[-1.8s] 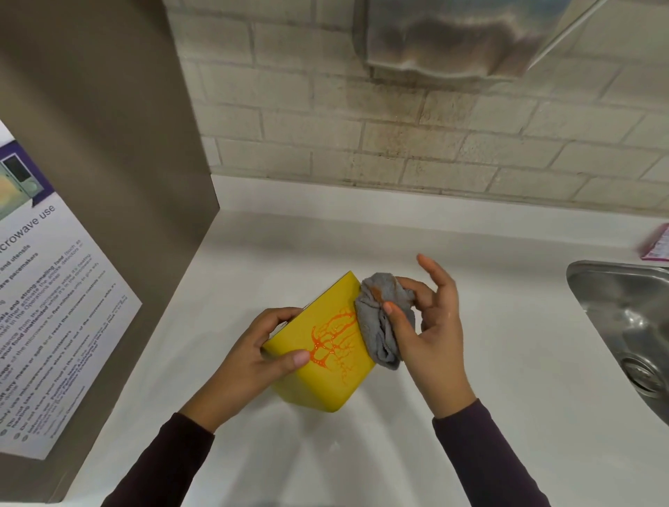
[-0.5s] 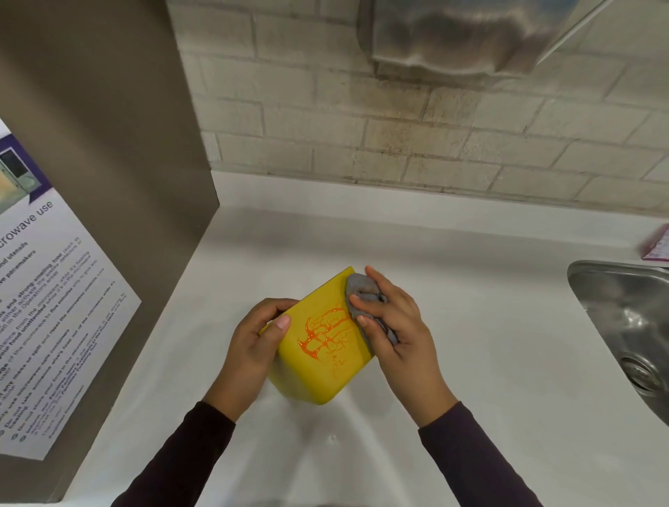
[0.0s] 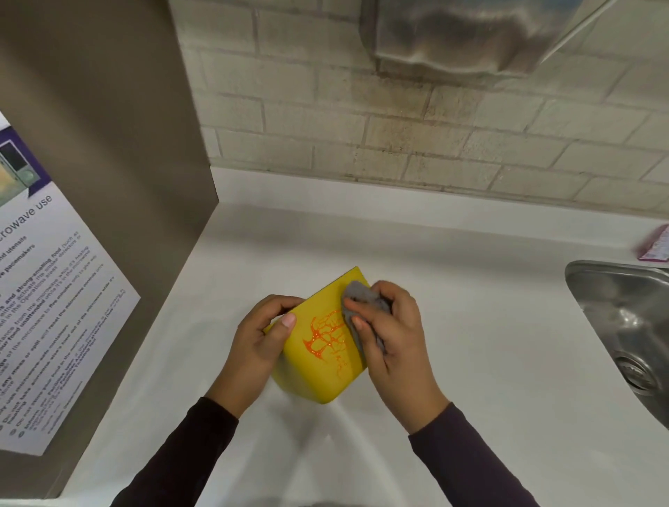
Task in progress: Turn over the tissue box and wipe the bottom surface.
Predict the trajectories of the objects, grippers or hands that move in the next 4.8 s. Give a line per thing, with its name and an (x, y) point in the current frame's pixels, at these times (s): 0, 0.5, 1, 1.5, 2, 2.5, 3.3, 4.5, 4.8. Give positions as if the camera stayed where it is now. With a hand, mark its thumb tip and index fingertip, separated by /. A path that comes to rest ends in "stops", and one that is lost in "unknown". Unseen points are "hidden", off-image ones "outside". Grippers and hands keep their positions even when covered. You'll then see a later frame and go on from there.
yellow tissue box: (322, 337) (327, 341) (324, 334) (323, 328) (327, 332) (324, 331) (331, 322) (319, 313) (309, 333)
gray rag: (364, 307) (358, 323) (363, 316) (357, 305) (352, 296) (341, 304) (350, 363) (403, 376) (404, 393)
left hand: (292, 314)/(310, 308) (301, 318)/(315, 309) (293, 308)/(310, 302) (290, 304)/(308, 299) (296, 309)/(311, 303) (296, 309)/(312, 301) (291, 305)/(310, 299) (270, 317)/(292, 297) (262, 361)/(291, 311)
right hand: (361, 312)/(346, 296) (364, 318)/(346, 302) (371, 313)/(357, 287) (361, 308)/(355, 278) (365, 291)/(349, 269) (360, 293)/(336, 276) (363, 351)/(337, 346) (408, 352)/(383, 330) (397, 365)/(369, 344)

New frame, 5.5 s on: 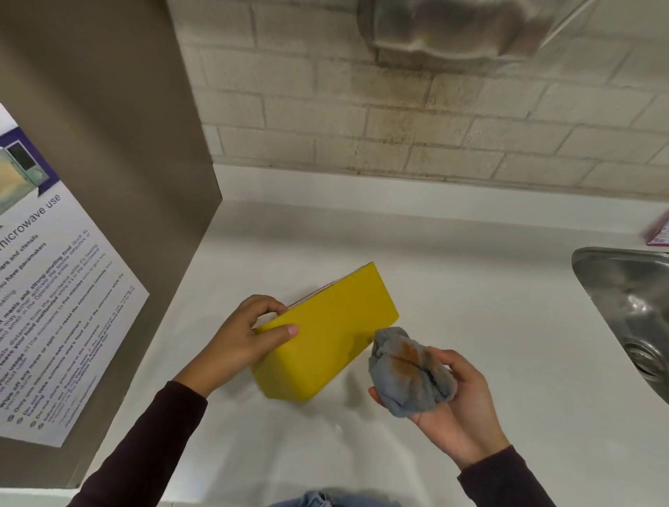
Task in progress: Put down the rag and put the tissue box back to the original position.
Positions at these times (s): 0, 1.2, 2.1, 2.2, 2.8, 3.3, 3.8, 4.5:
yellow tissue box: (326, 332) (279, 316) (279, 316) (279, 316) (279, 316) (311, 319) (290, 306) (248, 239)
gray rag: (409, 373) (530, 411) outside outside outside hidden hidden hidden
left hand: (297, 328)/(294, 316) (432, 390)/(442, 389) (652, 429)/(660, 428) (631, 418)/(642, 418) (356, 379)/(375, 373) (252, 367)/(257, 338) (245, 341)/(243, 311) (212, 251)/(207, 235)
right hand: (420, 347)/(381, 340) (514, 398)/(493, 376) outside outside (424, 413)/(422, 380) (285, 392)/(314, 335) (273, 358)/(291, 310) (236, 261)/(250, 232)

